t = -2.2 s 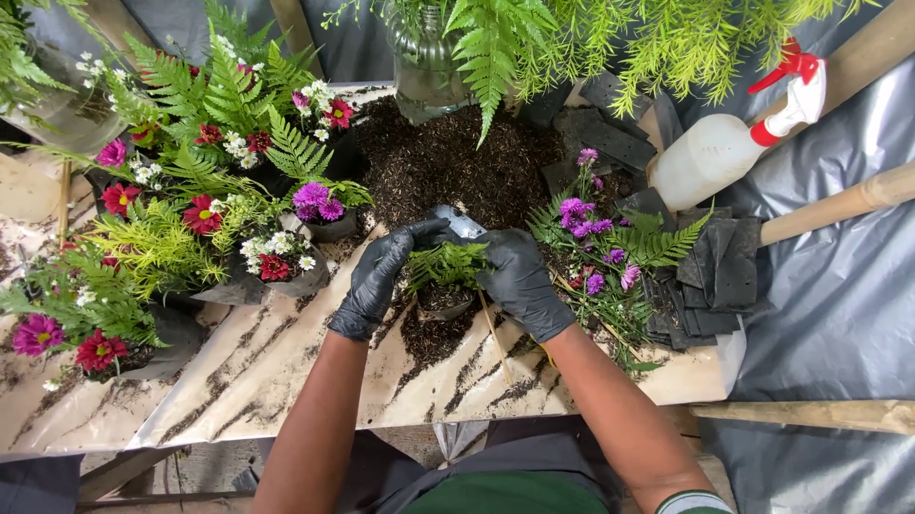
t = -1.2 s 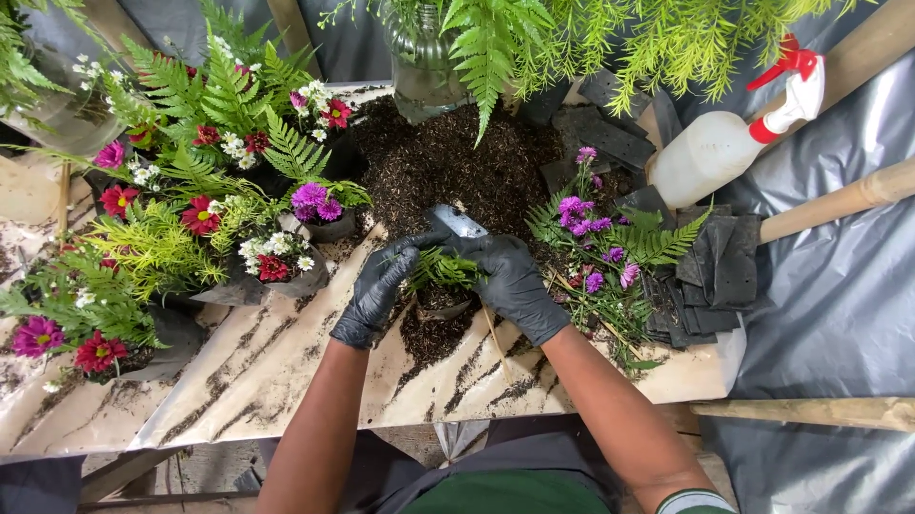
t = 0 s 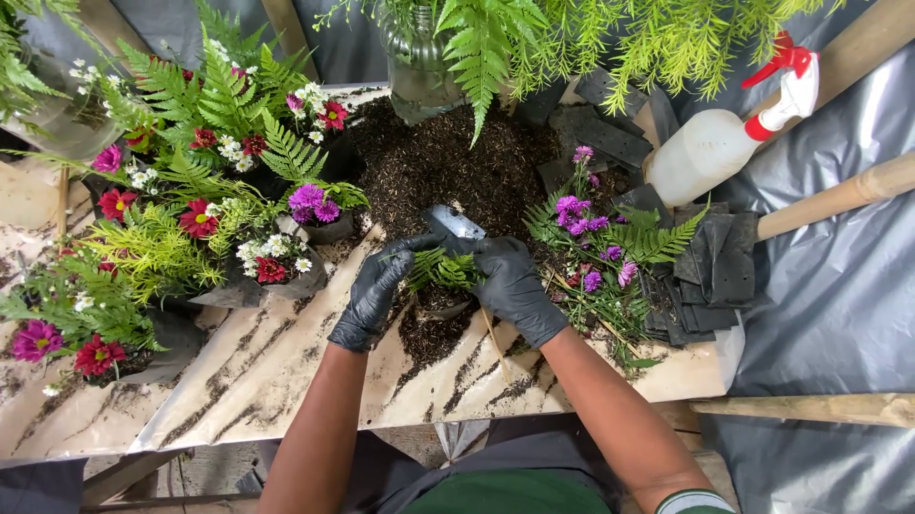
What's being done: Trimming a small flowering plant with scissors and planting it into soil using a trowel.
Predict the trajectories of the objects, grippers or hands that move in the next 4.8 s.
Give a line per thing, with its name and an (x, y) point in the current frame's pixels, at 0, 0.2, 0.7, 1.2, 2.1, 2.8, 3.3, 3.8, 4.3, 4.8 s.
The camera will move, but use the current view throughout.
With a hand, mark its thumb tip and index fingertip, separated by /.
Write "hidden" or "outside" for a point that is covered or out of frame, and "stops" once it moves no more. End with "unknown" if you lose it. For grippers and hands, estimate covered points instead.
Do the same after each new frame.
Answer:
yellow-handled scissors: hidden hidden (547, 345) (572, 354) stops
small dark red flower bud: hidden hidden hidden hidden hidden (579, 281) (451, 333) (413, 294) (415, 284) (416, 281)
left hand: (418, 251)/(438, 231) (416, 255)/(435, 235) (371, 301)/(380, 277) (400, 324)/(397, 300) (403, 324)/(399, 305) (415, 337)/(412, 326) (471, 364)/(471, 346) (426, 299)/(414, 331) (422, 293)/(425, 302) (423, 296)/(427, 302)
right hand: (455, 278)/(460, 254) (454, 286)/(452, 262) (524, 337)/(530, 306) (507, 406)/(508, 378) (584, 362)/(590, 358) (567, 346)/(560, 335) (475, 379)/(471, 362) (476, 383)/(466, 372) (479, 388)/(469, 375) (483, 387)/(476, 374)

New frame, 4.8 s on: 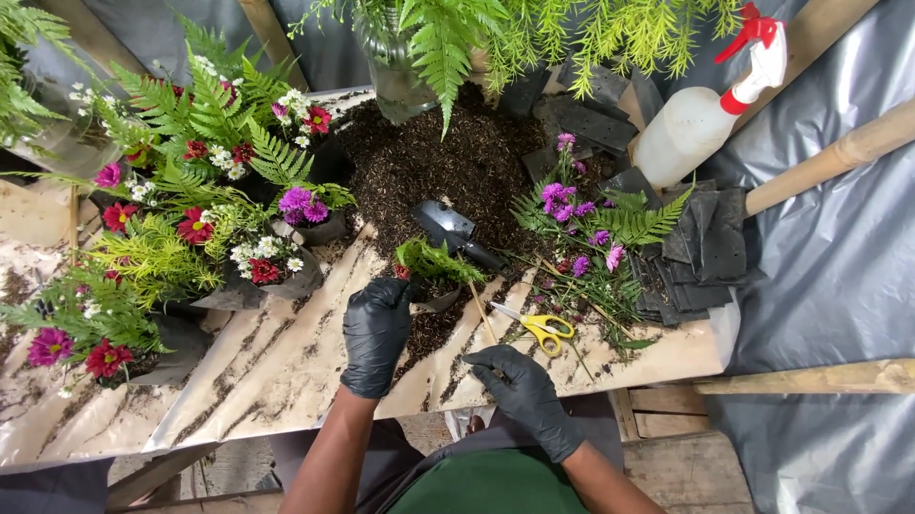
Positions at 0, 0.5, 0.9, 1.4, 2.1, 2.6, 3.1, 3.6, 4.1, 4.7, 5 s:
small dark red flower bud: (402, 271) (413, 275) (414, 277) (425, 276) (410, 292) (405, 280) stops
sprig with two pink buds: hidden hidden hidden hidden hidden hidden hidden (597, 274) (533, 286) (509, 274) (513, 276)
left hand: (410, 285)/(414, 291) (415, 287)/(420, 285) (415, 288)/(416, 282) (426, 284)/(422, 288) (416, 291)/(415, 283) (414, 299)/(406, 287) (422, 317)/(413, 306) (477, 324)/(471, 308) (517, 310)/(513, 293) (501, 307)/(500, 301) (500, 312)/(499, 305)
right hand: (473, 371)/(467, 360) (475, 368)/(469, 358) (479, 366)/(471, 353) (447, 310)/(441, 290) (443, 303)/(443, 295) (475, 320)/(470, 310) (552, 311)/(559, 306) (594, 269)/(599, 269) (544, 280)/(549, 277) (511, 327)/(515, 317) (515, 319)/(518, 309)

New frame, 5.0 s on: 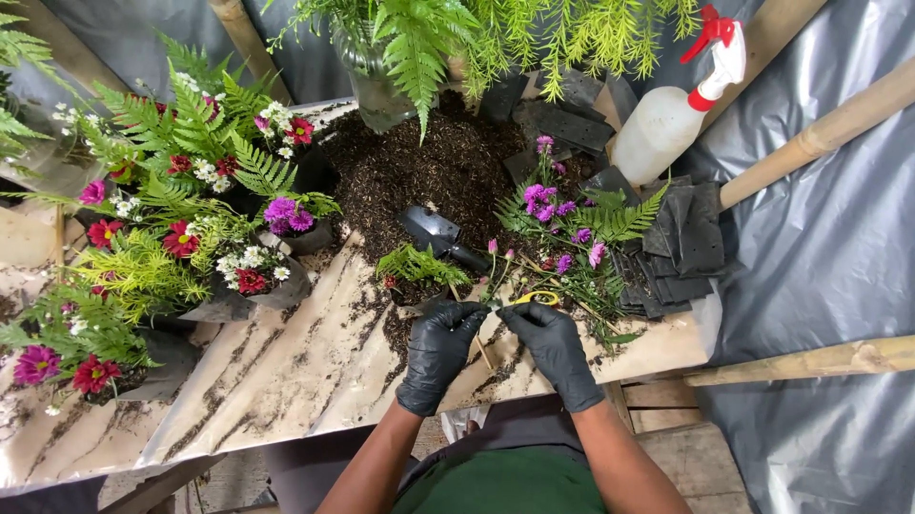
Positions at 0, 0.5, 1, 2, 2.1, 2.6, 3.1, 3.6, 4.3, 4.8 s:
sprig with two pink buds: (497, 276) (496, 315) (455, 306) (432, 305) (442, 304) (388, 295) (379, 288) stops
thin stem with a single bud: hidden (523, 289) (518, 288) (501, 279) (503, 285) (435, 291) (421, 290) (413, 287) (412, 289) (409, 295)
left hand: (485, 311)/(484, 304) (495, 344)/(494, 337) (456, 334)/(453, 328) (438, 334)/(432, 327) (446, 332)/(440, 325) (403, 323)/(397, 319) (399, 314)/(390, 311) (400, 310)/(393, 309) stops
right hand: (502, 318)/(504, 308) (520, 295)/(525, 291) (494, 301)/(498, 299) (481, 291)/(492, 288) (482, 299)/(492, 293) (428, 289)/(440, 279) (416, 297)/(430, 278) (419, 296)/(418, 280) stops

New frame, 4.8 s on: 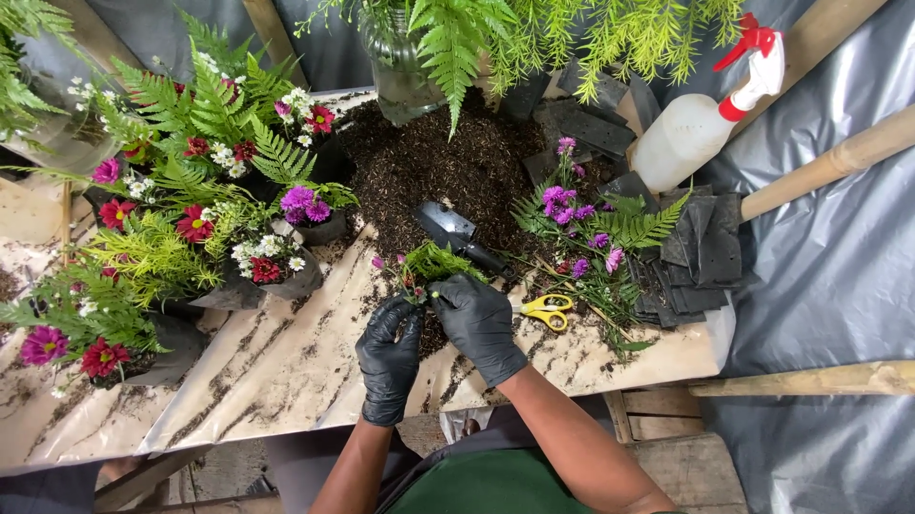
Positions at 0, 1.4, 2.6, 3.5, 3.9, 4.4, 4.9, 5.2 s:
sprig with two pink buds: (395, 277) (362, 280) (385, 277) (390, 287) (391, 287) (397, 293) (395, 292) (389, 287)
left hand: (419, 311)/(413, 304) (400, 306)/(393, 306) (412, 307)/(408, 291) (440, 308)/(431, 297) (434, 311)/(430, 299) (428, 335)/(422, 332) (403, 324)/(397, 316) (420, 319)/(410, 323)
right hand: (430, 292)/(431, 284) (434, 289)/(430, 271) (445, 290)/(448, 281) (453, 310)/(442, 296) (463, 313)/(453, 301) (589, 290)/(591, 278) (561, 289)/(554, 277) (569, 277)/(568, 267)

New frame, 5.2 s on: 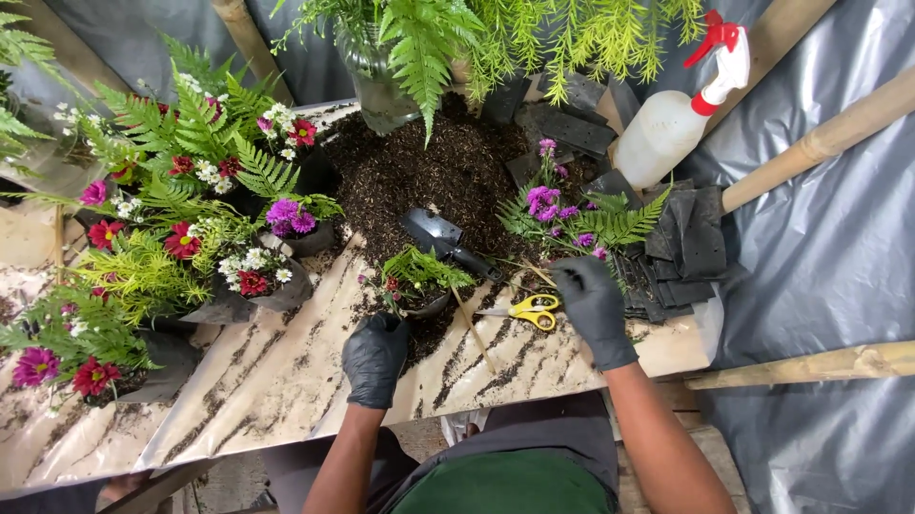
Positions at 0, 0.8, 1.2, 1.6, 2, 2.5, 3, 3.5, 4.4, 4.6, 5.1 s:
sprig with two pink buds: (379, 294) (345, 309) (311, 302) (474, 279) (512, 263) (507, 252) (511, 253) (516, 257) (520, 254) hidden hidden
bunch of purple and pink flowers: (556, 217) (556, 217) (556, 217) (556, 217) (556, 217) (556, 217) (566, 219) (570, 218) (550, 232) (548, 235) (536, 237)
left hand: (410, 325)/(401, 330) (356, 345)/(358, 352) (343, 359)/(339, 358) (475, 341)/(474, 335) (516, 308)/(511, 306) (517, 285)/(509, 290) (513, 287)/(504, 291) (521, 285)/(512, 291) (573, 289)/(566, 288) (568, 293)/(563, 293) (563, 306)/(556, 306)
right hand: (555, 276)/(553, 266) (607, 234)/(611, 225) (579, 282)/(576, 271) (600, 257)/(597, 250) (618, 252)/(618, 242) (577, 282)/(577, 274) (599, 257)/(602, 250) (605, 246)/(612, 242) (563, 276)/(566, 264) (563, 287)/(565, 265) (587, 293)/(585, 286)

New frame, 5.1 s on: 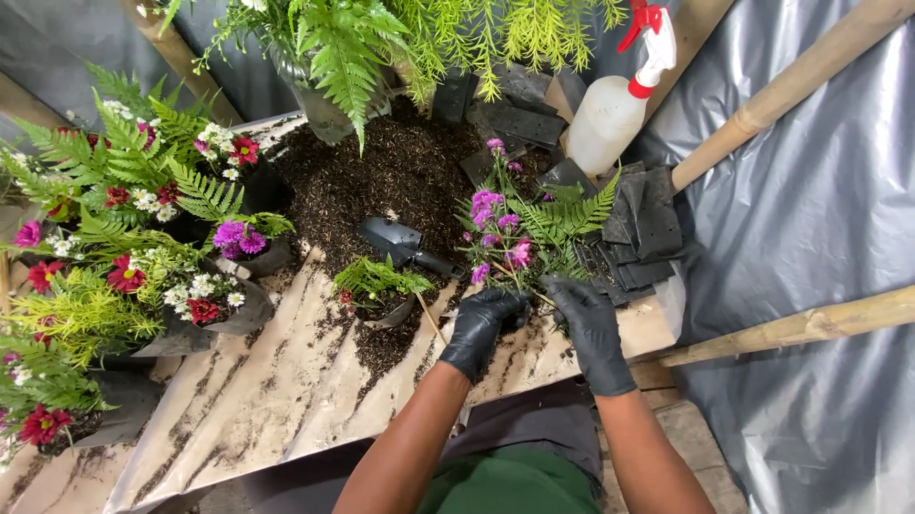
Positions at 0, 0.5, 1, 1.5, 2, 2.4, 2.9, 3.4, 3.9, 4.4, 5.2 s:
bunch of purple and pink flowers: (495, 233) (513, 224) (537, 228) (560, 188) (532, 169) stops
red flower on a short stem: (512, 262) (512, 262) (512, 262) (512, 262) (512, 262) (511, 260) (553, 204) (527, 206) (505, 195) (501, 192) (496, 176)
left hand: (528, 299)/(522, 300) (523, 310)/(516, 303) (512, 307)/(506, 304) (505, 309)/(502, 301) (502, 329)/(502, 321) (497, 327)/(497, 319) (511, 296)/(500, 278) (533, 228)/(528, 221) (519, 212)/(508, 210) (515, 207)/(505, 202) (513, 199)/(504, 195)
right hand: (550, 285)/(548, 277) (528, 287)/(527, 284) (506, 288)/(514, 272) (538, 252)/(548, 247) (539, 231)/(547, 219) (516, 266)/(517, 261) (550, 207)/(554, 203) (529, 218)/(535, 210) (510, 266)/(515, 255) (505, 263)/(508, 251) (503, 259)/(508, 248)

